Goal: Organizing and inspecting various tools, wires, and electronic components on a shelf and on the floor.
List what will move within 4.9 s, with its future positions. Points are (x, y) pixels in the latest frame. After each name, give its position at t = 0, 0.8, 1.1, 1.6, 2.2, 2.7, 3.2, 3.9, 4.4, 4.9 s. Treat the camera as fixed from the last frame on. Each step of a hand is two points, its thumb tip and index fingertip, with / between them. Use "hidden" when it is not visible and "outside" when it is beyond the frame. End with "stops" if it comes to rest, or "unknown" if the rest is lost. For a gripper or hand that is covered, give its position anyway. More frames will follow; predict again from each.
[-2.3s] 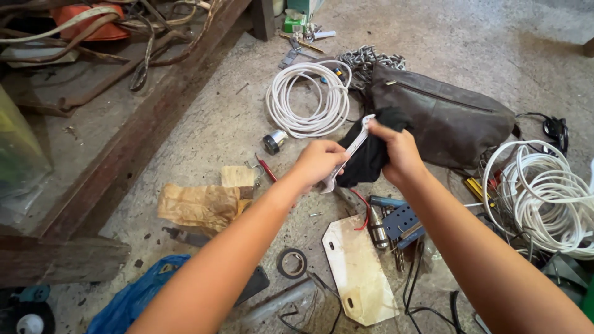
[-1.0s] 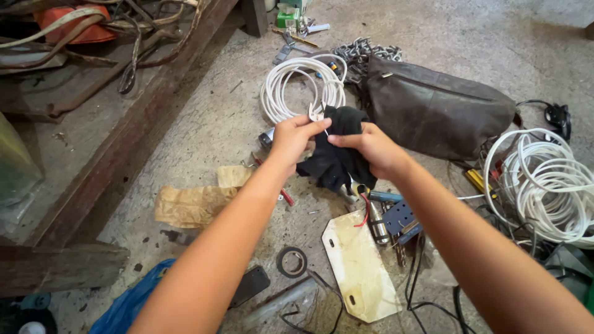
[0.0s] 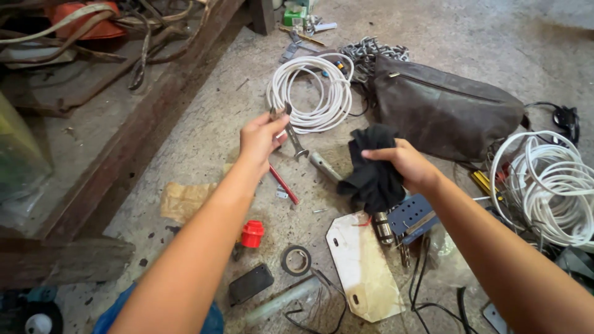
silver open-end wrench: (291, 134) (322, 129) (323, 129) (312, 131) outside hidden hidden hidden hidden hidden
black cloth: (374, 172) (362, 163) (363, 145) (356, 168) (426, 119) hidden hidden hidden hidden hidden
left hand: (285, 117)/(284, 112) (293, 121)/(290, 122) (296, 128)/(293, 128) (297, 118)/(291, 122) outside unknown
right hand: (363, 156)/(358, 152) (353, 133)/(350, 139) (351, 132)/(358, 125) (340, 157)/(357, 121) (285, 1)/outside unknown

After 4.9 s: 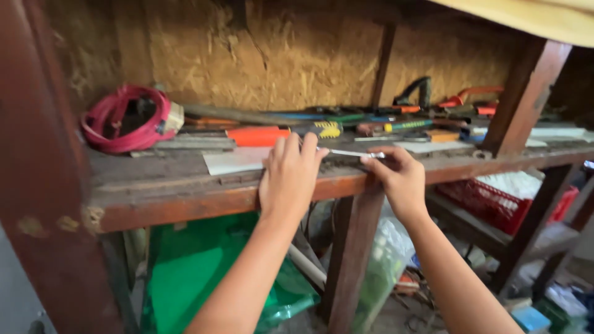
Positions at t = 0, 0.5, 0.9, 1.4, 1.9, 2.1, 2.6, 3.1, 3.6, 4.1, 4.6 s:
silver open-end wrench: (344, 153) (351, 152) (368, 123) (412, 93) (423, 86) (417, 95) (346, 127) (332, 133) (363, 138) stops
left hand: (327, 154)/(310, 147) (323, 149)/(315, 146) (327, 138)/(324, 129) (315, 137)/(307, 120) (334, 131)/(328, 114) (312, 128)/(307, 112) (303, 125)/(296, 114) (313, 126)/(305, 124) (354, 143)/(343, 138) (388, 161)/(383, 154) (538, 257)/(540, 246)
right hand: (367, 161)/(370, 156) (371, 157)/(378, 153) (382, 119)/(392, 112) (423, 94)/(432, 90) (430, 91)/(438, 88) (424, 97)/(433, 95) (360, 125)/(367, 120) (349, 133)/(346, 129) (382, 115)/(383, 122) (428, 153)/(426, 153) (568, 258)/(565, 251)

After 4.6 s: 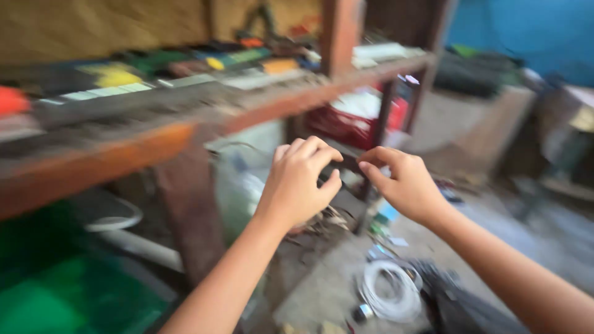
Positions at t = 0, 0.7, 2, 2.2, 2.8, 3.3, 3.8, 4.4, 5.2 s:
left hand: (337, 174)/(337, 162) (412, 309)/(408, 304) outside outside outside outside outside outside outside
right hand: (365, 165)/(364, 159) (468, 325)/(466, 329) outside outside outside outside (464, 329)/(451, 330) outside outside

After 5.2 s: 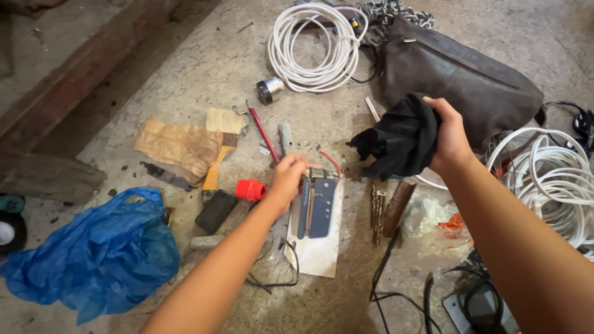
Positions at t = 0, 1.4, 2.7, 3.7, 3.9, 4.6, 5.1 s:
black cloth: (399, 137) (334, 173) (323, 141) (331, 108) (322, 112) (336, 134) (321, 161)
blue perforated plate with metal cylinder tool: (315, 204) (298, 147) (296, 118) (284, 104) (277, 107) (304, 132) (308, 83)
left hand: (304, 166)/(308, 165) (260, 115)/(253, 118) (296, 116)/(292, 95) (291, 101)/(292, 108) (285, 106)/(275, 108) (313, 130)/(299, 119) (309, 101)/(284, 91)
right hand: (427, 97)/(412, 103) (305, 141)/(296, 132) (318, 100)/(317, 89) (346, 63)/(313, 68) (355, 68)/(316, 71) (347, 74)/(334, 84) (319, 88)/(298, 90)

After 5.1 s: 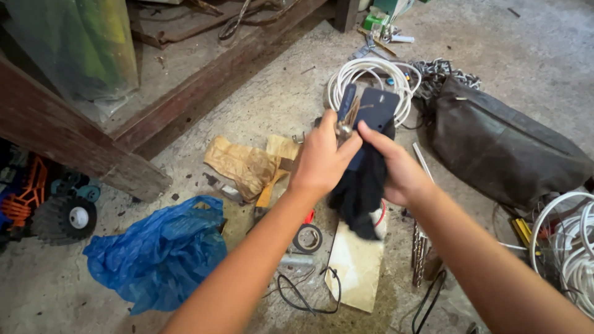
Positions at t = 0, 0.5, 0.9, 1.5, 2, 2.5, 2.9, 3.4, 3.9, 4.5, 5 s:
black cloth: (364, 186) (371, 180) (371, 149) (363, 166) (362, 146) (360, 166) (370, 156) (365, 146) (380, 150) (374, 146) (348, 168)
blue perforated plate with metal cylinder tool: (366, 121) (362, 132) (360, 199) (335, 162) (323, 149) (339, 157) (345, 153) (353, 201) (347, 160) (344, 142) (319, 155)
left hand: (358, 136)/(337, 126) (362, 141)/(341, 139) (353, 201)/(346, 179) (332, 142)/(300, 90) (315, 117)/(313, 137) (345, 114)/(320, 124) (349, 124)/(321, 130) (372, 176)/(358, 162) (349, 128)/(324, 135) (327, 110)/(311, 125) (317, 118)/(297, 129)
right hand: (367, 126)/(349, 127) (402, 106)/(366, 130) (397, 131)/(366, 138) (361, 139)/(350, 137) (355, 137)/(351, 123) (350, 128)/(340, 129) (390, 101)/(369, 125) (368, 100)/(360, 125) (412, 94)/(369, 109) (402, 96)/(370, 114) (344, 154)/(338, 153)

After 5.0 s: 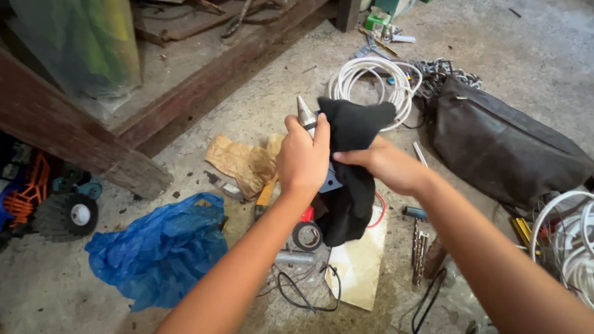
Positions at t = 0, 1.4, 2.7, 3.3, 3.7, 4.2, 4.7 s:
black cloth: (352, 167) (340, 181) (367, 160) (358, 180) (365, 169) (354, 190) (356, 154)
blue perforated plate with metal cylinder tool: (323, 153) (311, 154) (333, 160) (312, 145) (336, 153) (345, 154) (310, 145)
left hand: (322, 115)/(301, 127) (298, 116)/(284, 129) (327, 126)/(310, 132) (302, 115)/(287, 126) (339, 117)/(315, 117) (350, 117)/(321, 124) (309, 109)/(281, 117)
right hand: (348, 153)/(342, 151) (336, 157)/(323, 145) (366, 129)/(355, 125) (344, 161)/(360, 170) (408, 95)/(343, 108) (391, 105)/(365, 113) (406, 79)/(365, 96)

